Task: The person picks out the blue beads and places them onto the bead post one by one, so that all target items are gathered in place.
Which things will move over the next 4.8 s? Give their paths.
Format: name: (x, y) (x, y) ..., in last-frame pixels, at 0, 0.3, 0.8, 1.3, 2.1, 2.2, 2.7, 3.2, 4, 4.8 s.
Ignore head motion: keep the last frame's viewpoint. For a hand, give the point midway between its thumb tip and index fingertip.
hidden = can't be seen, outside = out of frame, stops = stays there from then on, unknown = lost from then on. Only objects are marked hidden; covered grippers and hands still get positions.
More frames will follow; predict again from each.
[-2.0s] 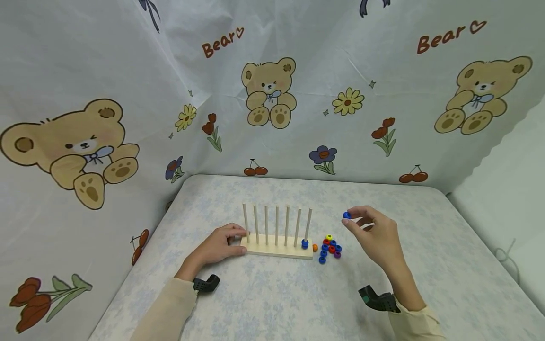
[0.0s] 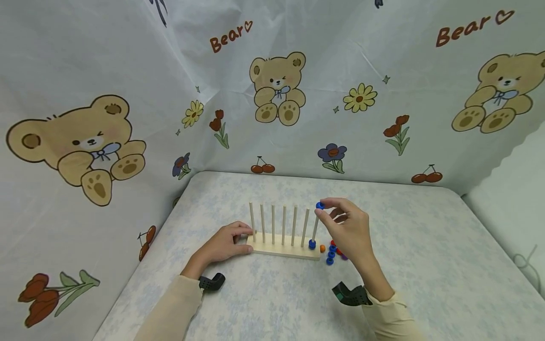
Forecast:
blue bead: (320, 206) (320, 206) (319, 209) (318, 210) (313, 239) stops
right hand: (323, 209) (322, 210) (321, 212) (321, 213) (324, 211) (324, 211) (331, 208) (340, 205) (356, 215) (360, 229)

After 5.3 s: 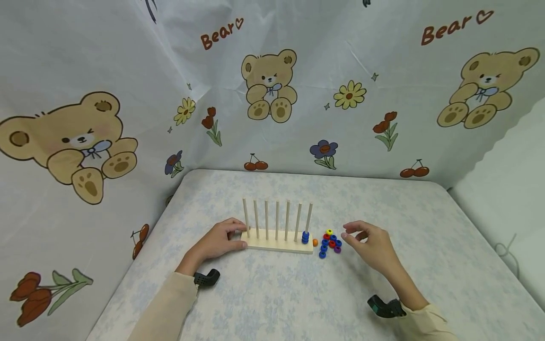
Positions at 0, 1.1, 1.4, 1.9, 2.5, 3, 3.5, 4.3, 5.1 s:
blue bead: (338, 243) (338, 243) (338, 243) (338, 243) (338, 243) (338, 242) (339, 242) (342, 240) (335, 228)
right hand: (347, 233) (345, 242) (345, 243) (345, 244) (343, 244) (342, 245) (343, 245) (346, 242) (339, 230)

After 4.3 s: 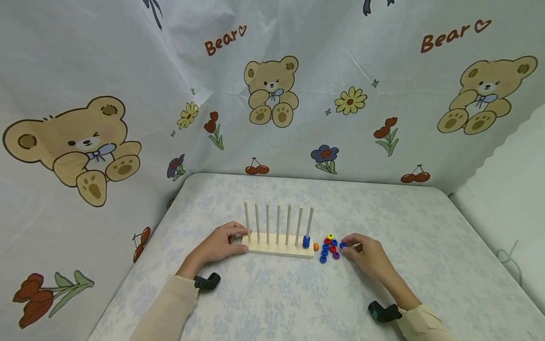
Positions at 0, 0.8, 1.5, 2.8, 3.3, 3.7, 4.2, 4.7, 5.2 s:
blue bead: (342, 244) (336, 232) (332, 221) (322, 197) (321, 198) (319, 198) (314, 202) stops
right hand: (347, 246) (340, 234) (336, 222) (328, 200) (327, 200) (324, 201) (319, 205) stops

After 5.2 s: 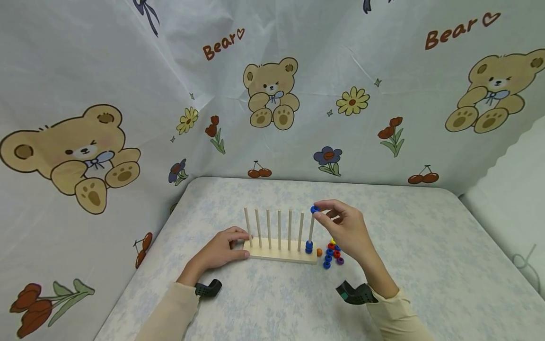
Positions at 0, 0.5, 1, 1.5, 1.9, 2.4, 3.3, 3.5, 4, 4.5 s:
blue bead: (314, 209) (314, 211) (310, 239) stops
right hand: (318, 211) (318, 213) (320, 213) (322, 212) (328, 209) (331, 208) (341, 216) (342, 219) (342, 227) (344, 235)

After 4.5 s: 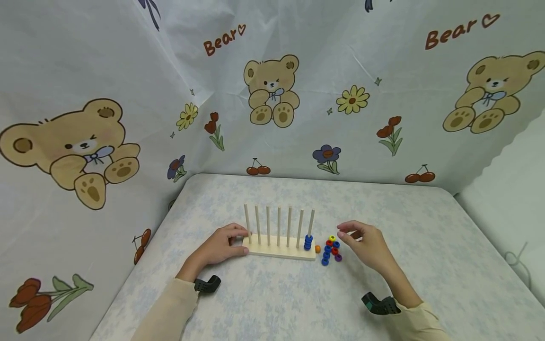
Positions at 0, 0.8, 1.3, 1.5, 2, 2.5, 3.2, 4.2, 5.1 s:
blue bead: (336, 244) (336, 244) (336, 244) (336, 244) (336, 244) (335, 243) (334, 243) (337, 239) (330, 212)
right hand: (342, 232) (345, 237) (343, 240) (343, 240) (342, 243) (341, 245) (340, 245) (342, 242) (336, 214)

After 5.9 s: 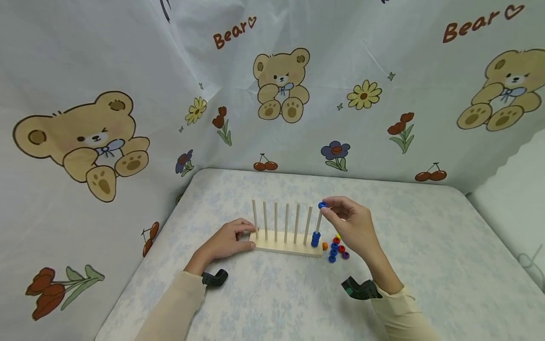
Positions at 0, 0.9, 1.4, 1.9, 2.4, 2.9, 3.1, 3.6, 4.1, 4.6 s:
blue bead: (322, 205) (321, 208) (318, 231) stops
right hand: (326, 208) (327, 210) (344, 207) (344, 233) (338, 257) (336, 261) stops

